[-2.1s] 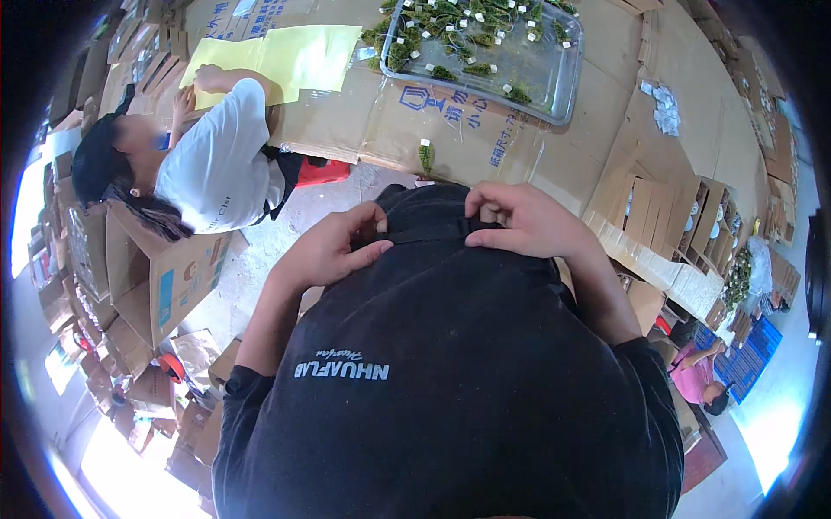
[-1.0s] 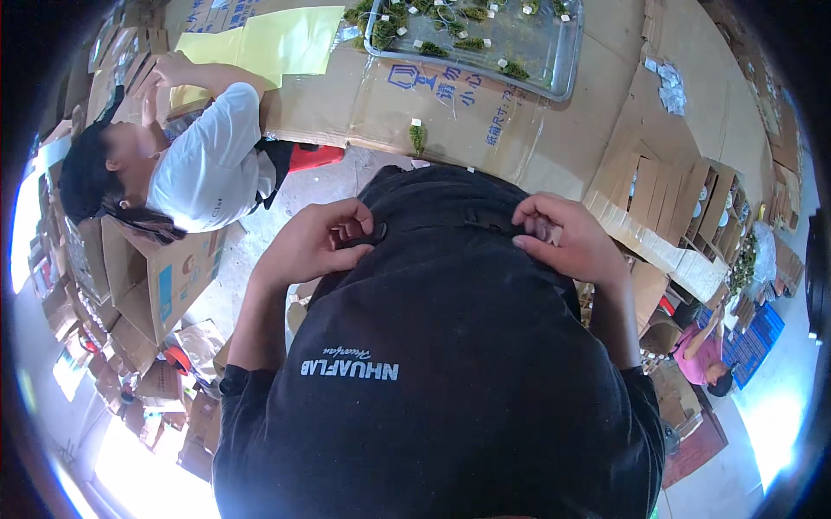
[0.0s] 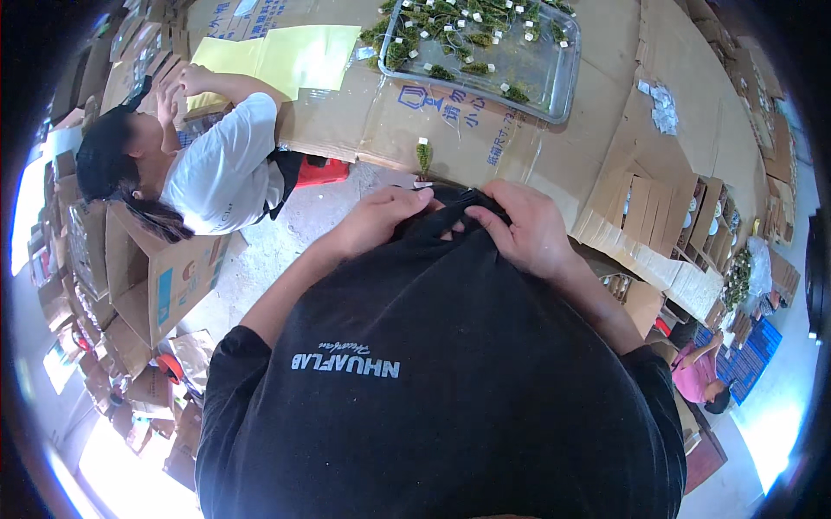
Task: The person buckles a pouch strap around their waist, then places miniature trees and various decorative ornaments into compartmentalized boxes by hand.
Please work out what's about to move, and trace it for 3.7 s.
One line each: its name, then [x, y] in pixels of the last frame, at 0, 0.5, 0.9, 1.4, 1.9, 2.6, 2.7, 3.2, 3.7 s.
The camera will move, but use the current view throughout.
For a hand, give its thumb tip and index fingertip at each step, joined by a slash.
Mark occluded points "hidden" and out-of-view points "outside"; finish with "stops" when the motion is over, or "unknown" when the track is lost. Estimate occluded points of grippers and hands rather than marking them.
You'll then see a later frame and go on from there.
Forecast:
miniature green tree with white base: [423, 156] [423, 156] [423, 156] [422, 142] [428, 124] [437, 98] stops
cardboard compartment box of ornaments: [708, 221] [708, 221] [708, 221] [708, 221] [708, 221] [705, 233] [680, 220] [523, 164] [522, 161]
left hand: [427, 188]/[447, 212] [418, 224]/[410, 225] [364, 205]/[362, 212] [423, 152]/[406, 145] [424, 129]/[412, 110] [462, 144]/[454, 144] [487, 119]/[484, 126] [458, 149]/[448, 140] [421, 215]/[406, 209]
right hand: [475, 213]/[486, 199] [481, 237]/[485, 216] [505, 237]/[505, 231] [549, 264]/[556, 262] [698, 270]/[706, 262] [671, 280]/[674, 264] [645, 282]/[647, 264] [506, 203]/[503, 200] [508, 251]/[519, 254]

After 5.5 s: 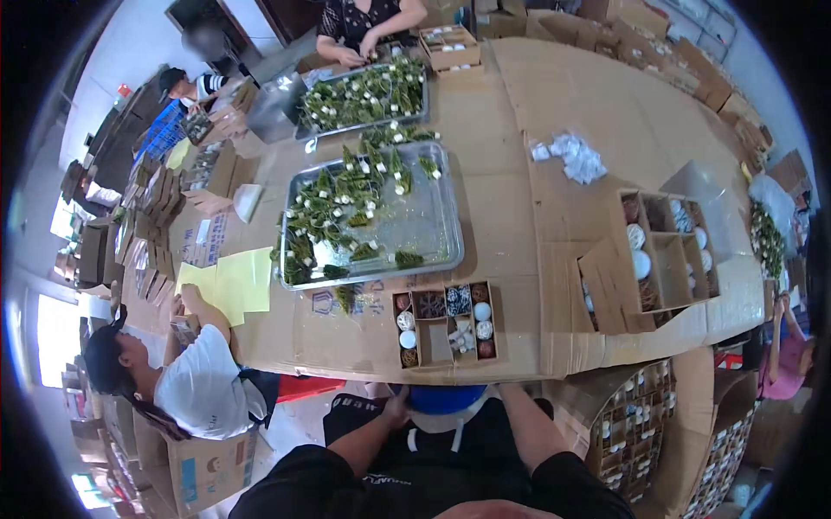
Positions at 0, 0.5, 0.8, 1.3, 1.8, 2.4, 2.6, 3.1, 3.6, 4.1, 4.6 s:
thin hanging string: hidden hidden hidden hidden hidden hidden hidden hidden hidden [371, 343] [386, 357]
left hand: [412, 386]/[416, 384] [409, 370]/[403, 363] [404, 397]/[396, 371] [412, 405]/[407, 373] [420, 384]/[416, 375] [419, 399]/[414, 387] [370, 399]/[361, 380] [367, 418]/[360, 417] [356, 313]/[354, 304] [378, 337]/[375, 332] [386, 350]/[382, 343]
right hand: [480, 369]/[491, 355] [482, 380]/[489, 373] [473, 384]/[481, 378] [473, 405]/[486, 386] [479, 408]/[482, 388] [473, 382]/[474, 364] [506, 394]/[522, 376] [524, 424]/[535, 427] [473, 391]/[482, 388] [437, 246]/[438, 240] [422, 230]/[421, 229]

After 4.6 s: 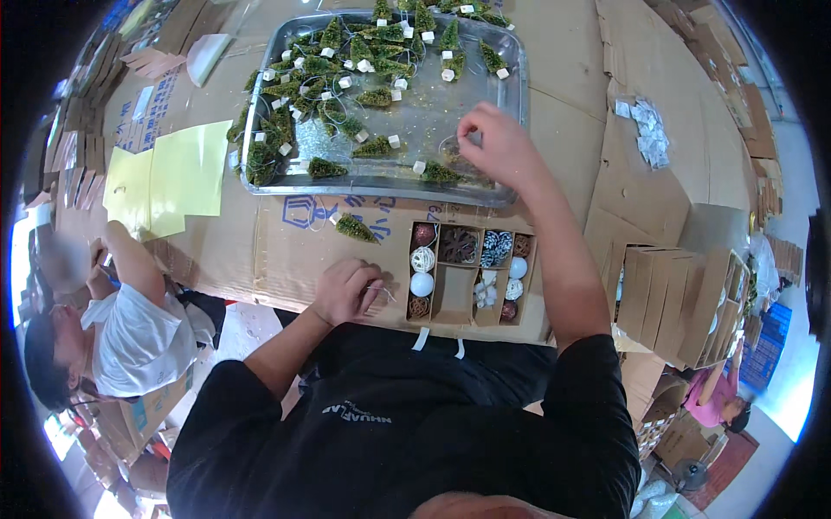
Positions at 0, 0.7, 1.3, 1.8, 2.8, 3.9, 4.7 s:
miniature green tree with white base: [353, 227] [353, 227] [353, 227] [344, 215] [356, 288] hidden hidden
miniature green tree with white base: [438, 171] [438, 171] [438, 171] [438, 171] [363, 267] hidden hidden
open brown cardboard carton: hidden hidden hidden hidden hidden [301, 429] [262, 358]
thin hanging string: [380, 292] [383, 275] [382, 246] hidden hidden hidden hidden
left hand: [380, 282]/[377, 274] [378, 271]/[372, 270] [355, 240]/[353, 233] [352, 236]/[354, 213] [339, 271]/[360, 264] [311, 406]/[317, 403] [305, 298]/[312, 297]
right hand: [468, 142]/[465, 139] [437, 210]/[436, 176] [410, 241]/[406, 248] [497, 168]/[505, 167] [368, 268]/[367, 258] [340, 303]/[341, 299] [330, 328]/[330, 325]

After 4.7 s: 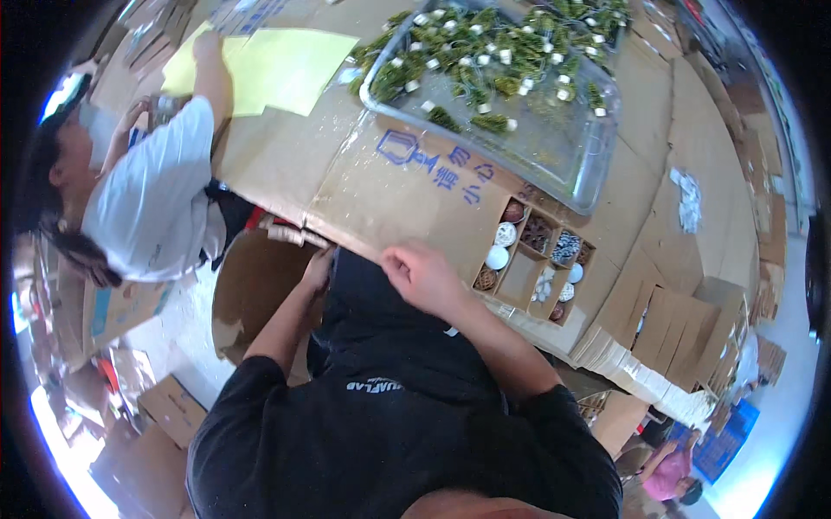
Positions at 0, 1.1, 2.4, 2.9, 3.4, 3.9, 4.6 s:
open brown cardboard carton: [264, 296] [263, 274] stops
miniature green tree with white base: [491, 123] [520, 135] [567, 237] [568, 273] [557, 249] [571, 283] [531, 284]
left hand: [330, 250]/[334, 253] [418, 136]/[416, 114] [557, 216]/[558, 206] [576, 240]/[582, 237] [573, 262]/[572, 255] [555, 281]/[572, 259] [542, 293]/[541, 280]
right hand: [385, 272]/[386, 268] [547, 81]/[542, 81] [579, 238]/[581, 226] [589, 267]/[601, 247] [587, 268]/[592, 250] [604, 268]/[595, 261] [535, 323]/[543, 313]

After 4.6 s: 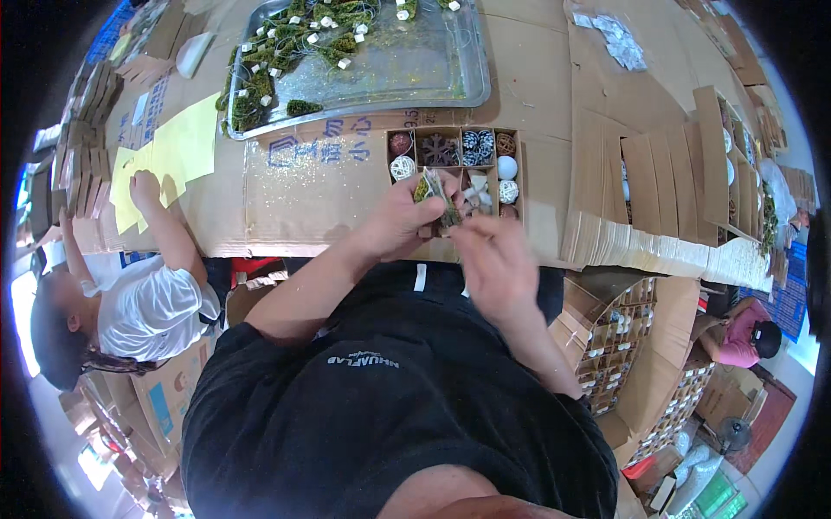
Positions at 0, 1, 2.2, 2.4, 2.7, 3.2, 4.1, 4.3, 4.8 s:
miniature green tree with white base: hidden hidden [335, 51] [335, 51] [335, 51] [342, 72] [433, 238] [436, 222] hidden
miniature green tree with white base: hidden hidden [370, 20] [382, 26] [396, 35] [368, 92] [449, 243] [450, 228] hidden
left hand: [452, 206]/[456, 194] [442, 248]/[448, 198] [315, 222]/[308, 204] [317, 223]/[309, 205] [314, 220]/[307, 203] [337, 118]/[299, 74] [439, 206]/[451, 208] [441, 200]/[456, 200] [437, 219]/[457, 195]
right hand: [465, 241]/[460, 227] [443, 184]/[439, 180] outside outside [367, 76]/[367, 63] [351, 32]/[357, 37] [435, 266]/[452, 244] [444, 254]/[447, 239] [463, 206]/[446, 231]

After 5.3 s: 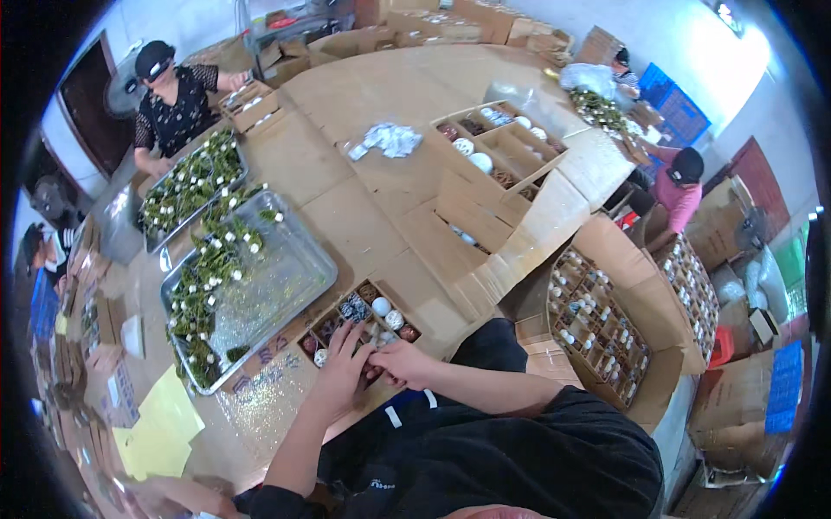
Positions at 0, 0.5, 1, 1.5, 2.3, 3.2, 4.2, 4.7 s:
clear plastic box lid: [522, 104] [522, 104] [522, 104] [522, 104] [522, 104] [522, 104] [439, 246] [392, 326]
small white packet: hidden hidden hidden [431, 125] [381, 349] hidden hidden hidden
left hand: [362, 371]/[369, 346] [391, 396]/[370, 339] [396, 395]/[368, 347] [396, 387]/[375, 345] [384, 377]/[362, 339] [372, 384]/[361, 359] [377, 387]/[358, 352] [322, 366]/[312, 353]
right hand: [368, 357]/[369, 369] [377, 366]/[388, 367] [388, 368]/[396, 362] [398, 150]/[404, 145] [376, 349]/[376, 343] [575, 111]/[575, 102] [737, 176]/[673, 111] [396, 278]/[398, 273]

